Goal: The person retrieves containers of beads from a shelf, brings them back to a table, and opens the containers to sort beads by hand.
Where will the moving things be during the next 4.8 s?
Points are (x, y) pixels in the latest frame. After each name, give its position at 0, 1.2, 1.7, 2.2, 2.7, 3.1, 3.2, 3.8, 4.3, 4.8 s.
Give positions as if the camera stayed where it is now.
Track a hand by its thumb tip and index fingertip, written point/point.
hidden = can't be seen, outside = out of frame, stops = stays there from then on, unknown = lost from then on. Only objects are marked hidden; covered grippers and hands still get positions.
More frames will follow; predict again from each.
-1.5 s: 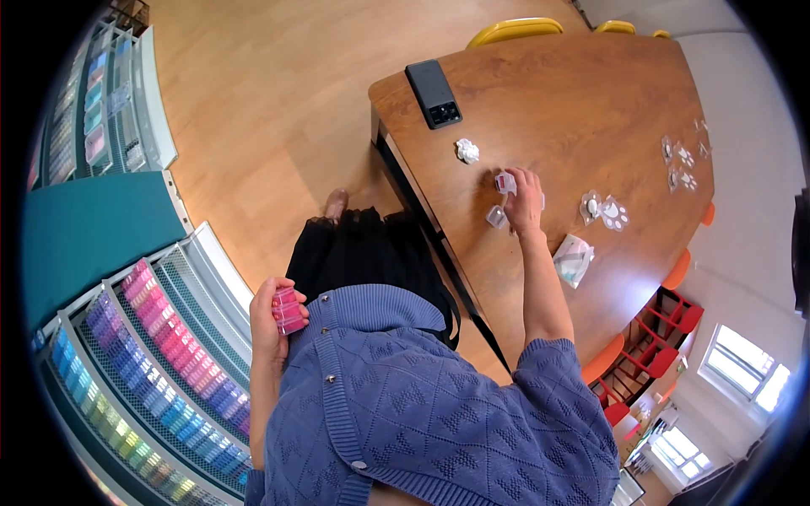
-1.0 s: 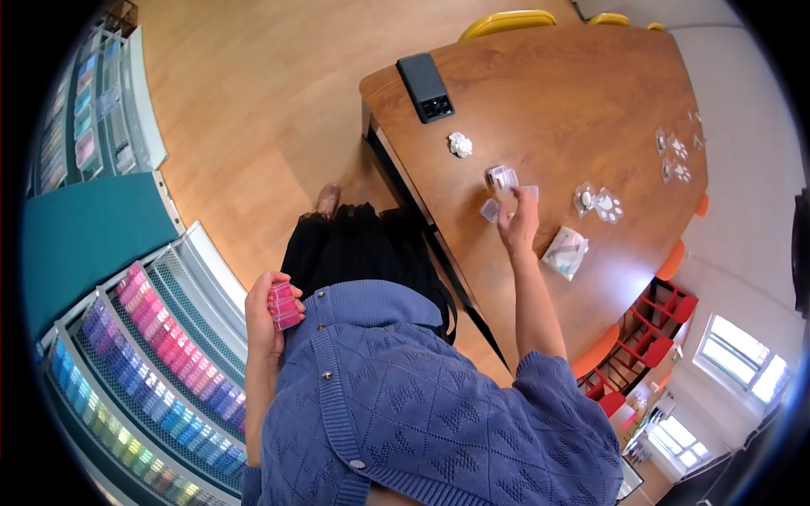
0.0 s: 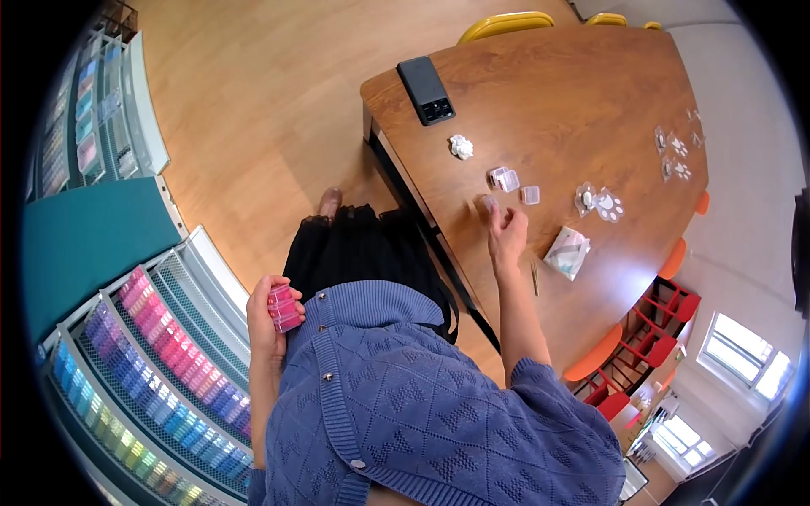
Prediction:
stack of bright pink bead containers: (285, 309) (153, 153) (119, 56) hidden hidden hidden hidden hidden hidden hidden
left hand: (262, 276)/(284, 279) (140, 141)/(163, 136) (119, 57)/(130, 47) unknown
right hand: (496, 208)/(507, 210) (154, 161)/(139, 134) (110, 57)/(110, 43) unknown

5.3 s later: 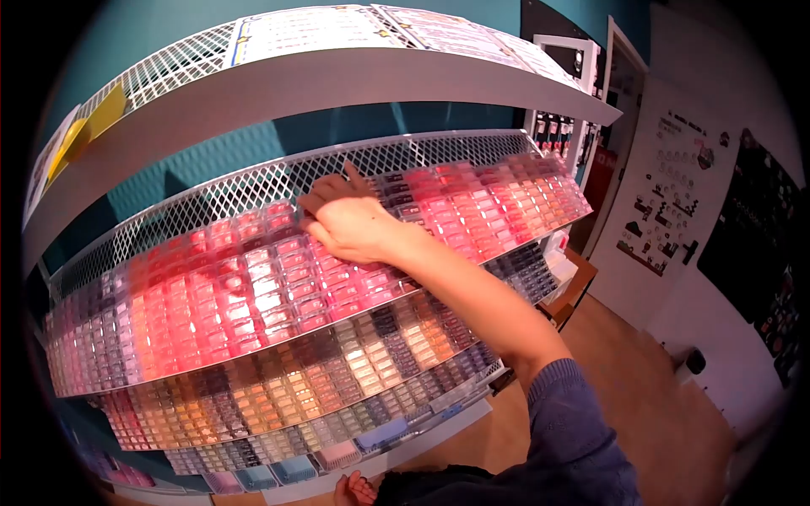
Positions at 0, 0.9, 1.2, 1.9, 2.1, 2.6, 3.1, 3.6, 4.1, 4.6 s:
left hand: (346, 475)/(352, 480) (392, 468)/(395, 471) (404, 464)/(408, 467) (439, 449)/(445, 450) (469, 438)/(475, 438) (514, 394)/(520, 396) (545, 327)/(550, 331) (537, 322)/(543, 322) stops
right hand: (309, 225)/(306, 202) (459, 177)/(483, 156) (460, 190)/(480, 162) (540, 203)/(541, 191) (572, 220)/(573, 218) (613, 218)/(615, 217) (581, 172)/(582, 169) (570, 161)/(568, 156) (559, 168)/(557, 157) (562, 164)/(560, 159)

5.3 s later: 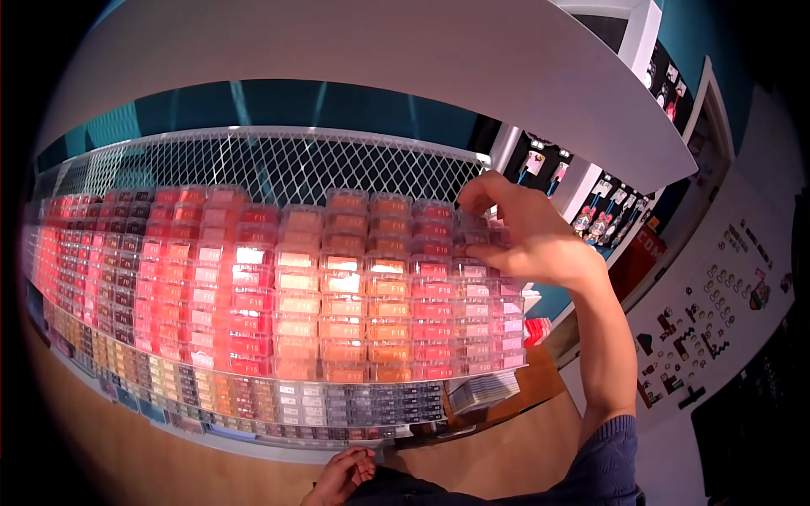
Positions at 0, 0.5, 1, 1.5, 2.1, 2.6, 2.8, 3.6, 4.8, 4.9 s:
square container of dusty pink beads: (472, 254) (436, 393) (327, 455) (295, 460) (345, 460) (416, 429) (435, 426) (455, 419) (405, 432) (407, 435)
square container of dusty pink beads: (472, 238) (449, 387) hidden hidden hidden (424, 425) (445, 421) (468, 417) (480, 257) (493, 259)
square container of dusty pink beads: (473, 223) (462, 379) (325, 450) (294, 456) (344, 454) (431, 420) (453, 414) (476, 413) (484, 245) (498, 248)
left hand: (360, 452)/(368, 454) (380, 463)/(396, 436) (292, 449)/(334, 413) (261, 451)/(300, 424) (302, 443)/(349, 407) (392, 415)/(429, 406) (418, 421)/(444, 409) (439, 413)/(460, 401) (386, 431)/(408, 416) (387, 431)/(412, 416)
right hand: (480, 252)/(473, 210) (477, 402)/(484, 412) (348, 471)/(336, 456) (313, 469)/(288, 442) (354, 464)/(350, 440) (431, 438)/(437, 406) (462, 425)/(460, 397) (482, 425)/(485, 399) (508, 248)/(500, 241) (527, 260)/(525, 249)

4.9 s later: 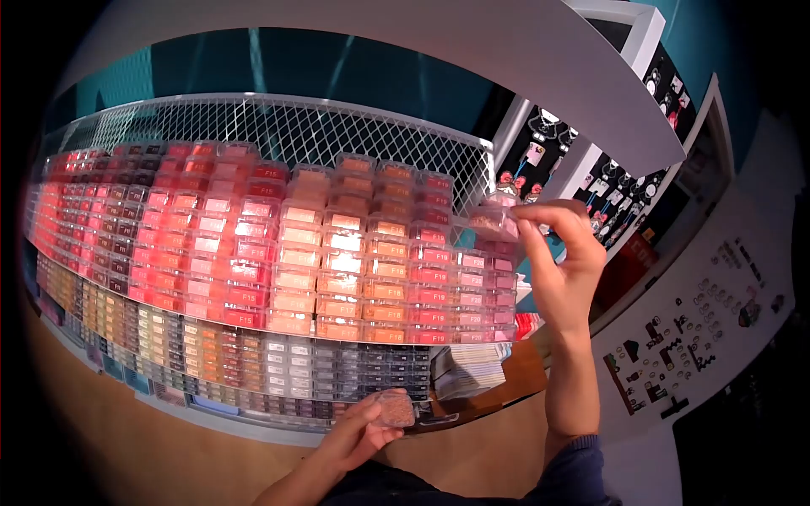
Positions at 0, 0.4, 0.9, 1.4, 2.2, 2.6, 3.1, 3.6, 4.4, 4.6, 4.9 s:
square container of dusty pink beads: (394, 409) (380, 412) (357, 455) outside hidden hidden hidden hidden hidden hidden hidden
square container of dusty pink beads: (491, 228) (394, 407) (371, 441) outside hidden hidden hidden hidden hidden hidden hidden
square container of dusty pink beads: (496, 218) (398, 401) (373, 436) outside hidden hidden hidden hidden hidden hidden hidden
left hand: (374, 402)/(399, 391) (362, 407)/(388, 381) (335, 457)/(347, 421) outside/(203, 482) unknown
right hand: (524, 231)/(522, 220) (429, 422)/(415, 412) (386, 448)/(388, 425) outside unknown

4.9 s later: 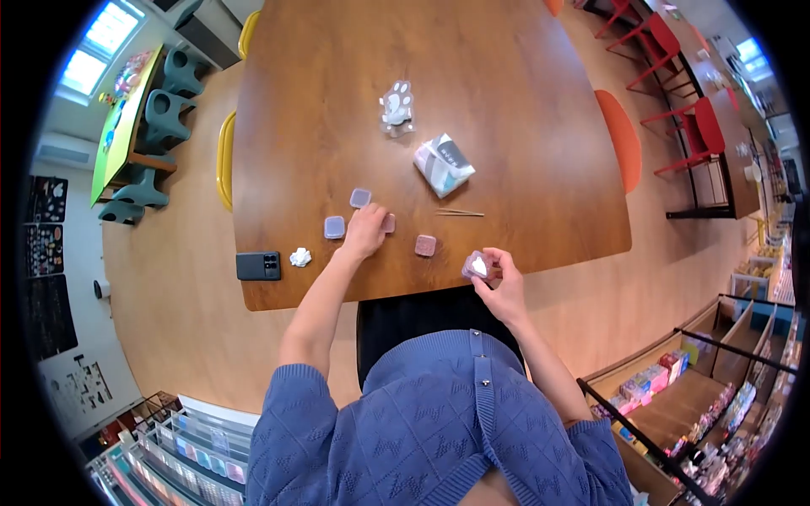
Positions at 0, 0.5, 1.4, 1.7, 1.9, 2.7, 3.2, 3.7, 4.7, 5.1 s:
square container of mauve beads: (386, 223) (446, 244) (397, 256) stops
square container of dusty pink beads: (475, 268) (497, 259) (473, 243) stops
square container of dusty pink beads: (480, 264) (504, 252) (476, 238) (450, 269) (448, 276) (457, 283) (464, 279) (462, 280) (476, 292) (473, 291)
left hand: (384, 228)/(388, 213) (446, 245)/(454, 242) (396, 264)/(395, 248) (435, 255)/(455, 261) (440, 258)/(467, 263) (450, 268)/(470, 276) (454, 263)/(481, 273) (456, 263)/(473, 273) (472, 295)/(485, 285) (468, 295)/(483, 284)
right hand: (476, 277)/(488, 251) (502, 264)/(508, 242) (471, 253)/(477, 231) (449, 285)/(454, 266) (447, 291)/(447, 275) (451, 302)/(454, 285) (458, 296)/(462, 280) (457, 298)/(461, 279) (472, 300)/(473, 284) (468, 301)/(474, 286)

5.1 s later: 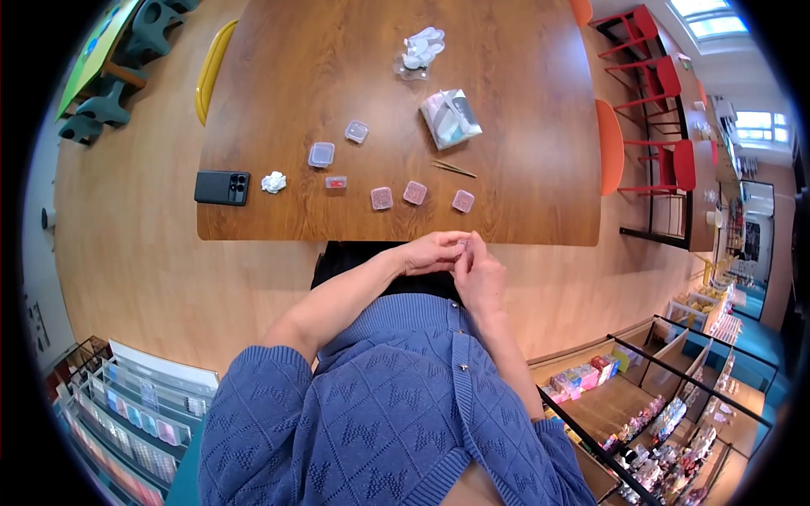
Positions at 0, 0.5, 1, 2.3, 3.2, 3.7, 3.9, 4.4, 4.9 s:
square container of dusty pink beads: (463, 200) (463, 200) (463, 200) (463, 200) (439, 236) (447, 232) (447, 229) (451, 223) (452, 210)
square container of dusty pink beads: (464, 247) (472, 236) (474, 230) (492, 211) stops
left hand: (464, 247)/(477, 241) (465, 219)/(489, 224) (463, 211)/(486, 217) (433, 222)/(439, 223) (440, 217)/(457, 224) (443, 213)/(458, 222) (444, 210)/(462, 223) (446, 203)/(466, 217) (427, 217)/(438, 234)
right hand: (465, 253)/(472, 239) (481, 242)/(489, 226) (498, 236)/(501, 223) (469, 210)/(476, 188) (444, 246)/(450, 222) (465, 223)/(466, 214) (476, 211)/(471, 213) (475, 209)/(473, 210) (470, 199)/(472, 200)

